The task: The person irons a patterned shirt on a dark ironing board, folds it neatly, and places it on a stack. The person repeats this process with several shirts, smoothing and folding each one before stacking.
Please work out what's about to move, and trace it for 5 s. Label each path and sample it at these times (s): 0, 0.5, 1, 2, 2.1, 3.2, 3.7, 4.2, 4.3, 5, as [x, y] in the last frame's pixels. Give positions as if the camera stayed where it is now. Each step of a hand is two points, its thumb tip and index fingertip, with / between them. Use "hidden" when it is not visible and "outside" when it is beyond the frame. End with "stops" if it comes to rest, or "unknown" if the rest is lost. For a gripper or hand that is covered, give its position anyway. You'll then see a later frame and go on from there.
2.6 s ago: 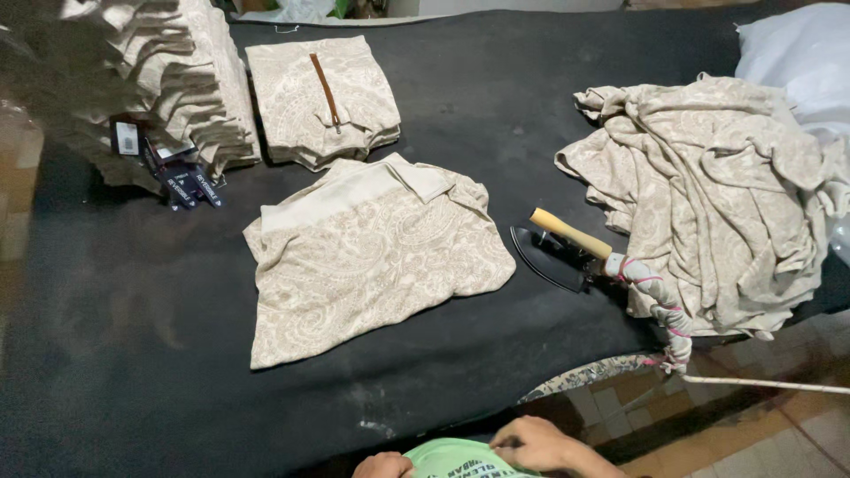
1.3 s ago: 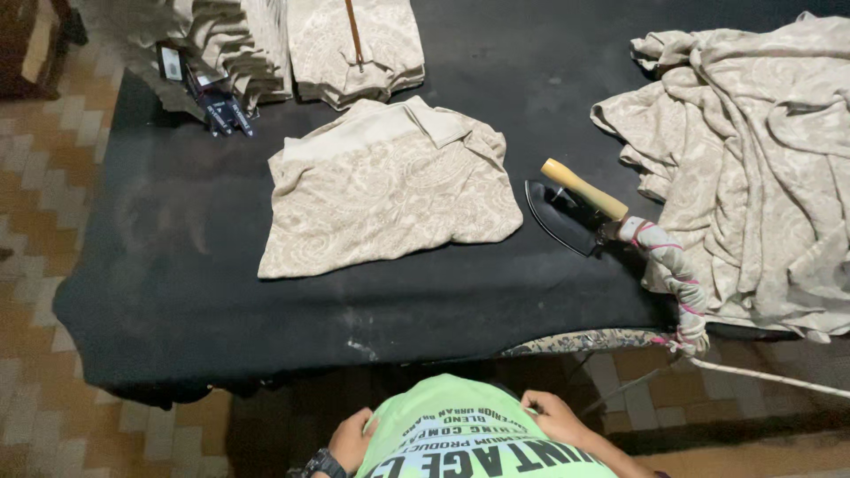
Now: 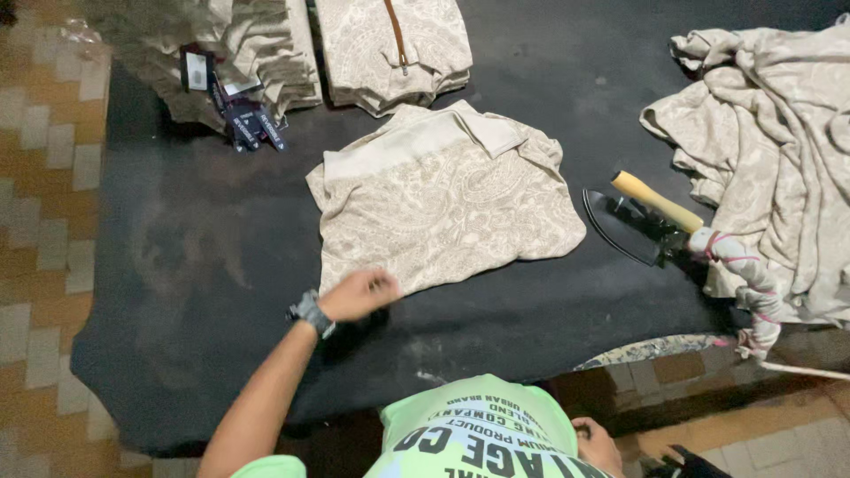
beige paisley zip-neck shirt: [438, 202] [436, 214] [464, 205] [459, 270] [450, 255] [438, 252] [442, 248] [449, 239] [448, 232] [438, 255]
black iron with wooden handle: [637, 222] [637, 222] [637, 222] [637, 222] [637, 222] [637, 222] [637, 222] [619, 190] [619, 175] [647, 185]
left hand: [390, 291]/[387, 293] [328, 184]/[314, 181] [438, 241]/[436, 233] [347, 407]/[342, 415] [360, 415]/[351, 422] [379, 149]/[369, 144] [380, 153]/[374, 148] [405, 222]/[406, 224] [309, 205]/[302, 209] [343, 244]/[343, 252]
right hand: [564, 424]/[570, 422] [577, 417]/[582, 410] [578, 337]/[574, 331] [626, 322]/[630, 323] [619, 325]/[628, 324] [450, 135]/[459, 127] [454, 138]/[455, 125] [629, 179]/[634, 156] [623, 167]/[627, 144] [523, 159]/[529, 156]

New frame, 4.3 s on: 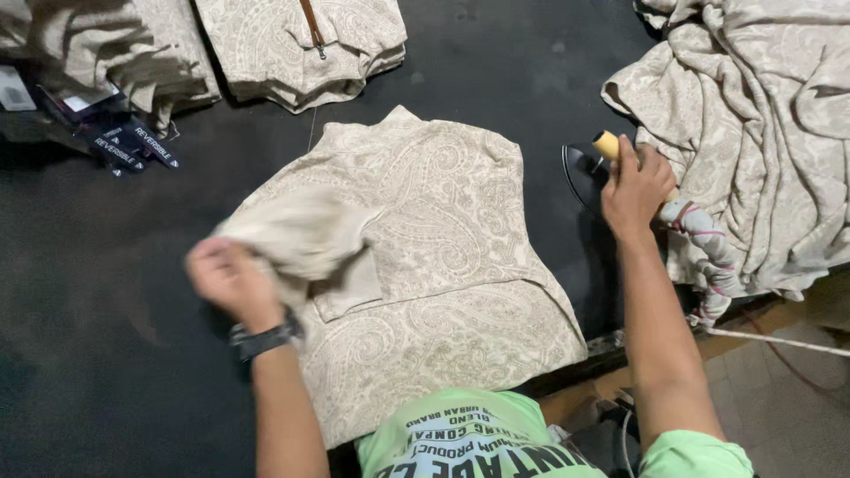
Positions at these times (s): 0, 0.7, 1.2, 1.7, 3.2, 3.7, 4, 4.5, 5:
beige paisley zip-neck shirt: [412, 272] [404, 272] [404, 265] [428, 276] [421, 283] [417, 273] [424, 274] [420, 277] [423, 286]
black iron with wooden handle: [604, 175] [637, 183] stops
left hand: [243, 244]/[235, 248] [294, 267]/[295, 272] [298, 255]/[290, 262] [296, 287]/[269, 277] [289, 235]/[282, 224] [254, 215]/[248, 210] [253, 213]/[250, 210] [320, 365]/[305, 349] [299, 380]/[280, 367]
right hand: [611, 170]/[617, 146] [499, 155]/[506, 148] [495, 160]/[497, 147] [370, 255]/[382, 247] [552, 239]/[522, 227] [524, 212]/[529, 200] [458, 239]/[462, 215] [444, 265]/[441, 246] [479, 285]/[481, 271]

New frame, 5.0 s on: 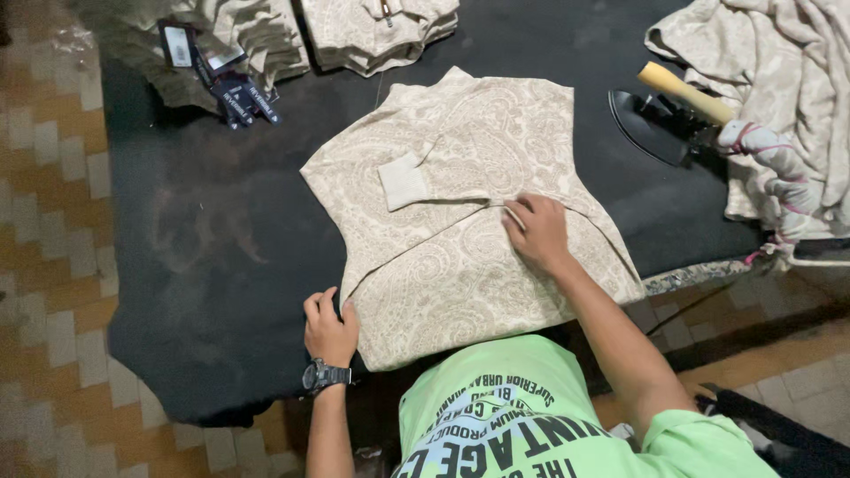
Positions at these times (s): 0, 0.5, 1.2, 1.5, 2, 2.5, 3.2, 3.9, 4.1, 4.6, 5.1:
beige paisley zip-neck shirt: [458, 219] [464, 234] [449, 214] [444, 224] [432, 209] [431, 222] [446, 245] [455, 214] [452, 213] [439, 202] [439, 203]
left hand: [349, 301]/[332, 289] [504, 171]/[482, 138] [553, 132]/[544, 132] [481, 144]/[477, 150] [489, 154]/[484, 143] [424, 298]/[391, 298] [426, 361]/[422, 361] [422, 179]/[414, 174] [433, 182]/[417, 173] [407, 262]/[390, 247] [430, 343]/[428, 348]
right hand: [512, 222]/[513, 209] [623, 300]/[632, 300] [603, 322]/[605, 319] [561, 385]/[562, 380] [545, 331]/[556, 320] [559, 326]/[565, 320] [441, 405]/[441, 382] [496, 351]/[492, 357] [492, 349]/[492, 354] [530, 320]/[542, 317] [541, 316]/[541, 315]

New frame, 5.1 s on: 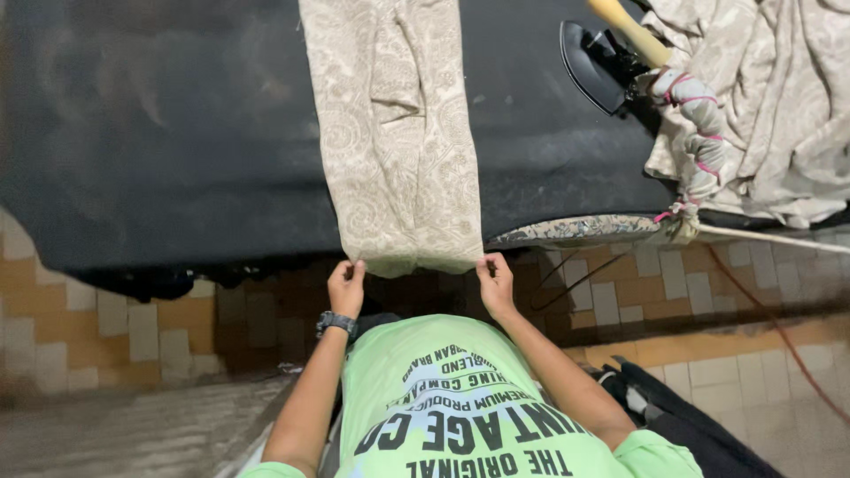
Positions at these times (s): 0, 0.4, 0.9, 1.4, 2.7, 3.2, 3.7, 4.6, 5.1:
beige paisley zip-neck shirt: [398, 119] [404, 138] [407, 163] [403, 150] [408, 76] [407, 93] [411, 85] [417, 124] [407, 106]
left hand: [362, 262]/[360, 267] [379, 300]/[374, 291] [369, 353]/[382, 337] [359, 281]/[361, 281] [326, 61]/[333, 61] [330, 42]/[331, 43] [368, 127]/[366, 132] [347, 145]/[338, 150] [330, 64]/[326, 69]
right hand: [476, 257]/[477, 256] [452, 294]/[452, 276] [481, 330]/[462, 317] [478, 270]/[473, 262] [516, 54]/[518, 55] [469, 31]/[473, 38] [486, 117]/[485, 124] [499, 134]/[501, 131] [470, 34]/[475, 40]

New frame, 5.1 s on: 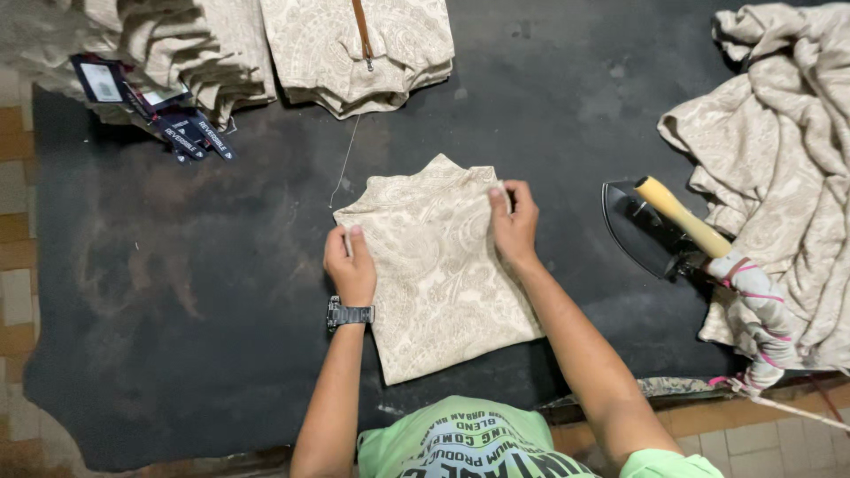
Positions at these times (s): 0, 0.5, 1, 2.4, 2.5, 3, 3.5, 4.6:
beige paisley zip-neck shirt: [436, 272] [426, 264] [441, 273] [441, 273] [441, 273] [441, 273] [441, 273] [441, 206]
black iron with wooden handle: [657, 228] [657, 228] [652, 238] [475, 217] [487, 274] [473, 298] [487, 208] [615, 214]
left hand: [356, 231]/[351, 230] [342, 206]/[336, 208] [376, 333]/[371, 338] [406, 339]/[411, 339] [405, 339]/[411, 340] [399, 329]/[408, 331] [351, 348]/[343, 338] [348, 264]/[342, 244]
right hand: [493, 190]/[498, 191] [481, 167]/[489, 165] [666, 239]/[693, 221] [479, 250]/[488, 202] [503, 304]/[504, 254] [487, 329]/[486, 278] [487, 241]/[489, 177] [551, 204]/[569, 179]

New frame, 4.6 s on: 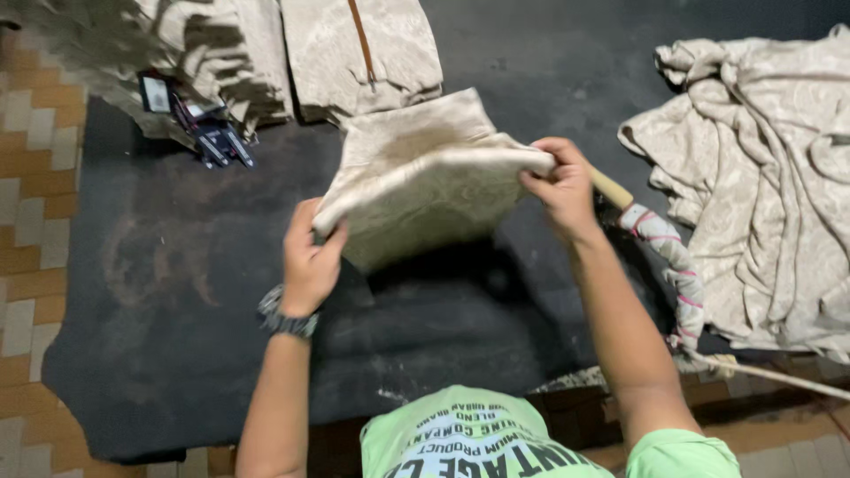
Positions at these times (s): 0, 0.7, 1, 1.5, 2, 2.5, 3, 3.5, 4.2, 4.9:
beige paisley zip-neck shirt: [425, 186] [416, 247] [417, 253] [417, 252] [417, 257] [427, 268] [422, 278] [421, 270] [418, 263] [418, 263]
black iron with wooden handle: [598, 202] [598, 202] [598, 202] [598, 202] [598, 202] [598, 202] [598, 202] [598, 202] [533, 206] [445, 219]
left hand: [346, 228]/[341, 211] [356, 290]/[342, 282] [364, 276]/[355, 278] [370, 267]/[363, 276] [370, 279]/[379, 282] [366, 267]/[357, 283] [345, 201]/[346, 213] [345, 200]/[343, 206] [371, 333]/[357, 337] [364, 325]/[349, 317]
right hand: [518, 181]/[531, 158] [488, 269]/[500, 257] [482, 260]/[489, 259] [470, 251]/[480, 250] [479, 256]/[471, 255] [478, 248]/[485, 247] [465, 177]/[466, 188] [472, 178]/[478, 182] [543, 207]/[555, 188] [456, 218]/[460, 201]

